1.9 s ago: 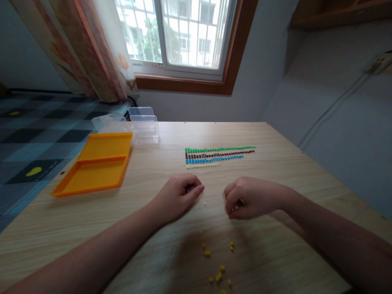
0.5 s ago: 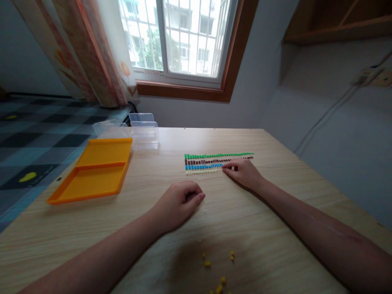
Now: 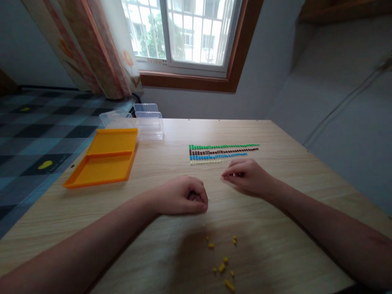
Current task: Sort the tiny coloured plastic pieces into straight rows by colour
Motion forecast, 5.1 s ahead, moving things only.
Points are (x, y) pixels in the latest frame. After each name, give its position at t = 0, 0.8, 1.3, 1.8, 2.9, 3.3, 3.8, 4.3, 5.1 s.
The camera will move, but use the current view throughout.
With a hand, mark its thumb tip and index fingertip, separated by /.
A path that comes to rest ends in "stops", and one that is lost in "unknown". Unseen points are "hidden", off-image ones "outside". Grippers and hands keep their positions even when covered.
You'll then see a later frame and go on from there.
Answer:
tiny cream plastic piece: (208, 198) (209, 197) (213, 180) (213, 184) (227, 160) (227, 160) hidden hidden hidden
tiny cream plastic piece: (204, 226) (204, 224) (205, 197) (203, 190) hidden hidden (202, 192) (203, 191) (229, 159)
left hand: (208, 210)/(206, 212) (202, 224)/(206, 226) (203, 196)/(205, 200) (199, 189)/(206, 191) (200, 191)/(201, 195) (200, 191)/(202, 195) (198, 179)/(198, 186) (198, 173)/(194, 181) (196, 174)/(193, 182)
right hand: (225, 177)/(222, 179) (213, 197)/(211, 200) (217, 182)/(213, 183) (217, 186)/(213, 187) (230, 160)/(227, 161) (230, 160)/(227, 160) (226, 169)/(223, 171) (206, 192)/(204, 193) (231, 159)/(229, 161)

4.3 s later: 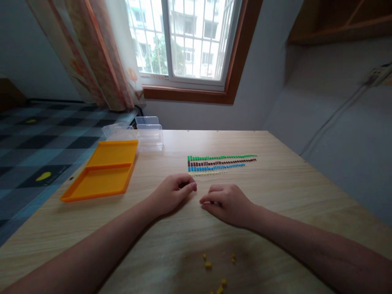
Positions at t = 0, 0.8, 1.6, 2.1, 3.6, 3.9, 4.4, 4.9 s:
tiny cream plastic piece: (201, 204) (227, 170) (230, 169) hidden hidden hidden hidden hidden
yellow plastic peg: hidden hidden hidden hidden (215, 225) (215, 225) (218, 216) (218, 203)
yellow plastic peg: (208, 265) (208, 265) (208, 265) (208, 265) (208, 265) (208, 265) (206, 228) (195, 198)
left hand: (196, 186)/(192, 194) (194, 187)/(191, 194) (201, 204)/(199, 208) (209, 261)/(215, 255) (203, 195)/(192, 199) (208, 222)/(200, 216) (200, 224)/(205, 226) (191, 195)/(194, 199)
right hand: (204, 205)/(202, 206) (229, 170)/(228, 172) (232, 168)/(230, 167) (233, 164)/(232, 164) (221, 202)/(219, 201) (225, 217)/(218, 220) (223, 216)/(218, 219) (221, 201)/(220, 204)

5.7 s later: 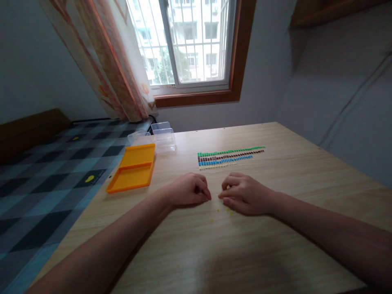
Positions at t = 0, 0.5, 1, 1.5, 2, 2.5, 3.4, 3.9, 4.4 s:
long yellow plastic piece: (220, 198) (212, 184) (209, 184) (208, 185) (201, 175) stops
yellow plastic peg: hidden hidden hidden (226, 188) (226, 188) (226, 188) (225, 189) (220, 189) (204, 176)
left hand: (206, 199)/(211, 200) (207, 183)/(211, 184) (206, 183)/(210, 183) (203, 186)/(208, 188) (191, 177)/(201, 176) (190, 176)/(200, 175) (190, 174)/(199, 171) (187, 170)/(192, 171) (189, 174)/(195, 175)
right hand: (225, 201)/(220, 202) (223, 186)/(215, 183) (220, 192)/(211, 185) (227, 176)/(221, 180) (229, 176)/(223, 181) (229, 176)/(224, 181) (226, 188)/(225, 190) (222, 188)/(222, 191) (208, 175)/(207, 178)

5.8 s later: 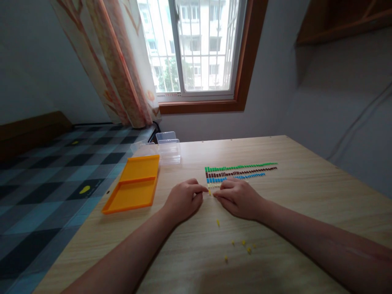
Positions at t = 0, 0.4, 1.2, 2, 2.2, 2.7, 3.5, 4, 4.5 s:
yellow plastic peg: (218, 224) (218, 224) (218, 224) (214, 193) stops
left hand: (199, 194)/(208, 193) (199, 194)/(209, 193) (201, 194)/(211, 192) (197, 188)/(207, 185) stops
right hand: (219, 198)/(215, 200) (218, 195)/(212, 197) (222, 198)/(214, 200) (225, 195)/(215, 196) (225, 194)/(215, 195) (225, 194)/(216, 195) (225, 194)/(216, 194) (248, 234)/(244, 240) (251, 230)/(249, 243)

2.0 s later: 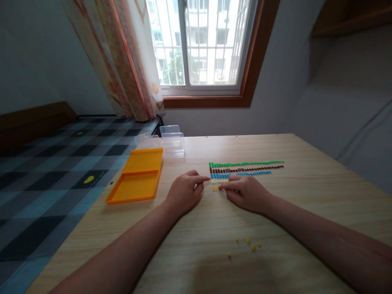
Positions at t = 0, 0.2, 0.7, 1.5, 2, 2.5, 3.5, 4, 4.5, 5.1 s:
short yellow plastic piece: (248, 240) (248, 240) (248, 240) (248, 240) (248, 240) (249, 238) (230, 195) (228, 195) (228, 195) (222, 188)
right hand: (229, 191)/(219, 191) (228, 190)/(218, 191) (229, 190)/(219, 190) (228, 190)/(219, 190) (252, 232)/(248, 237) (255, 227)/(253, 241) (235, 196)/(232, 198) (235, 196)/(231, 199) (233, 196)/(230, 200) (227, 190)/(224, 193)

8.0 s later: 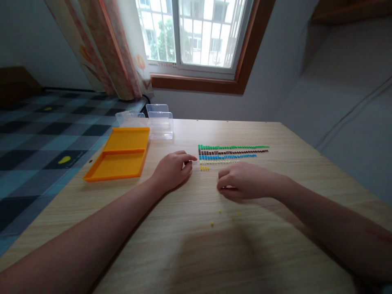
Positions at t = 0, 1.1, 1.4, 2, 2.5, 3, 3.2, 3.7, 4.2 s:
short yellow plastic piece: (219, 190) (213, 170) stops
right hand: (226, 190)/(228, 195) (217, 170)/(214, 173) (216, 169)/(212, 172) (214, 169)/(210, 172) (213, 169)/(210, 171) (221, 168)/(218, 169) (230, 187)/(226, 192) (240, 213)/(239, 221) (237, 213)/(236, 220)

